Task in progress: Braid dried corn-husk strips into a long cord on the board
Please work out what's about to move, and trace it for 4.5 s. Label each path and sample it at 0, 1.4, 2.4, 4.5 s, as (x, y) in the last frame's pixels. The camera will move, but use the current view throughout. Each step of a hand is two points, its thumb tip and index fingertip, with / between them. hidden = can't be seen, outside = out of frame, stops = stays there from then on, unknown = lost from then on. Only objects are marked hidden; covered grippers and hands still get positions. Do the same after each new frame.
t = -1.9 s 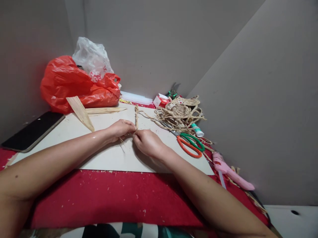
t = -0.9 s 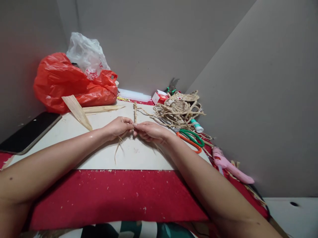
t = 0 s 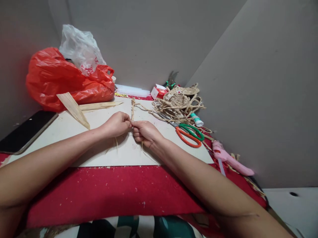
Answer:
wide dried corn husk: (74, 109) (74, 109) (74, 109) (141, 153)
right hand: (130, 123)/(133, 126) (132, 125)/(133, 129) (131, 127)/(132, 134) (133, 136)/(133, 133)

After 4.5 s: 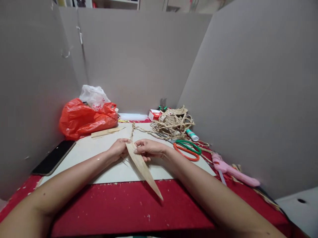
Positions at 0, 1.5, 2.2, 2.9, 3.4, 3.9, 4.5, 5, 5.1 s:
wide dried corn husk: (143, 168) (141, 169) (136, 178) (138, 182) (149, 148) (130, 181) (137, 176) (135, 178) (135, 179)
right hand: (135, 153)/(135, 151) (136, 148)/(137, 146) (129, 153)/(133, 155) (131, 153)/(134, 157) (168, 118)/(168, 120) unknown

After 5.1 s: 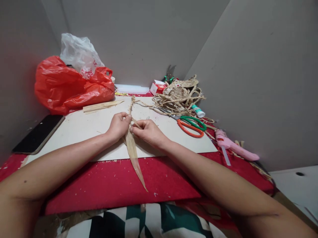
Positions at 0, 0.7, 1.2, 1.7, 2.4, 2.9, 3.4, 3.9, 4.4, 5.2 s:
wide dried corn husk: (134, 155) (129, 158) (129, 158) (142, 145) (132, 158) (110, 110) (56, 130) stops
thin corn-husk strip: hidden hidden hidden hidden (177, 142) (131, 127) (133, 123) (140, 118) (143, 143) (141, 146)
thin corn-husk strip: hidden hidden hidden (138, 125) (144, 129) (115, 128) (84, 127) stops
right hand: (130, 130)/(137, 135) (130, 131)/(135, 135) (131, 131)/(136, 137) (142, 123)/(145, 126) (155, 115)/(157, 119) (92, 99)/(105, 104) (102, 94)/(104, 106) (145, 110)/(147, 112) (141, 114)/(143, 118) (135, 117)/(138, 118)

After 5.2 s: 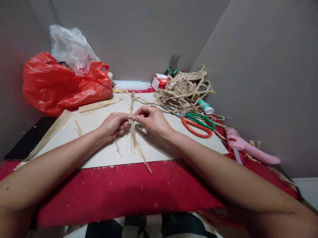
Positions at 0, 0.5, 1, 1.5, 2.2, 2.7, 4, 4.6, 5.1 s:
braided corn-husk cord: (132, 107) (130, 106) (131, 107) (131, 108) (131, 107) (132, 108) (132, 108) (132, 110) (130, 113)
left hand: (131, 120)/(128, 122) (134, 124)/(132, 121) (132, 124)/(131, 126) (132, 126)/(137, 128) (137, 126)/(138, 129) (135, 121)/(135, 125) (135, 123)/(134, 129) (135, 122)/(135, 126) unknown
right hand: (132, 117)/(136, 118) (130, 119)/(130, 115) (128, 123)/(138, 128) (131, 122)/(139, 124) (132, 123)/(138, 124) (135, 122)/(135, 125) (135, 124)/(137, 131) (132, 149)/(139, 155) (72, 125)/(81, 127)

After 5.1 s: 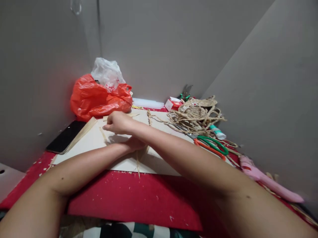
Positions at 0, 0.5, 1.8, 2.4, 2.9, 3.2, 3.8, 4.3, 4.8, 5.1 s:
thin corn-husk strip: (104, 135) (114, 120) (174, 156) (170, 157) (180, 162) (181, 159) (178, 157) hidden hidden hidden
right hand: (105, 129)/(111, 132) (113, 114)/(114, 114) (161, 140)/(161, 144) (150, 136)/(149, 139) (151, 131)/(151, 141) (152, 137)/(153, 141) (153, 135)/(154, 139) (152, 136)/(154, 139) (152, 136)/(162, 139) (151, 137)/(153, 140)

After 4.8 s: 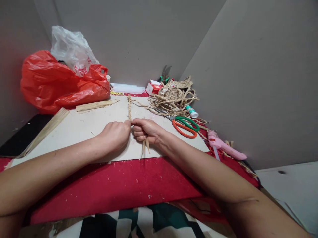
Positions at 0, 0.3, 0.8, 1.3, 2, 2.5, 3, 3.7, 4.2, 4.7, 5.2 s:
left hand: (126, 132)/(127, 130) (133, 140)/(132, 136) (132, 121)/(134, 123) (133, 122)/(133, 128) (132, 121)/(130, 128) (133, 121)/(128, 126) (130, 124)/(126, 130) (133, 123)/(128, 129) (132, 126)/(127, 130) (134, 122)/(132, 128) (131, 122)/(129, 128)
right hand: (130, 123)/(139, 126) (129, 125)/(130, 127) (133, 121)/(138, 123) (133, 124)/(135, 128) (134, 124)/(133, 129) (133, 120)/(137, 126) (136, 126)/(134, 129) (133, 126)/(134, 131) (132, 135)/(131, 134) (133, 117)/(133, 123) (130, 121)/(137, 127)

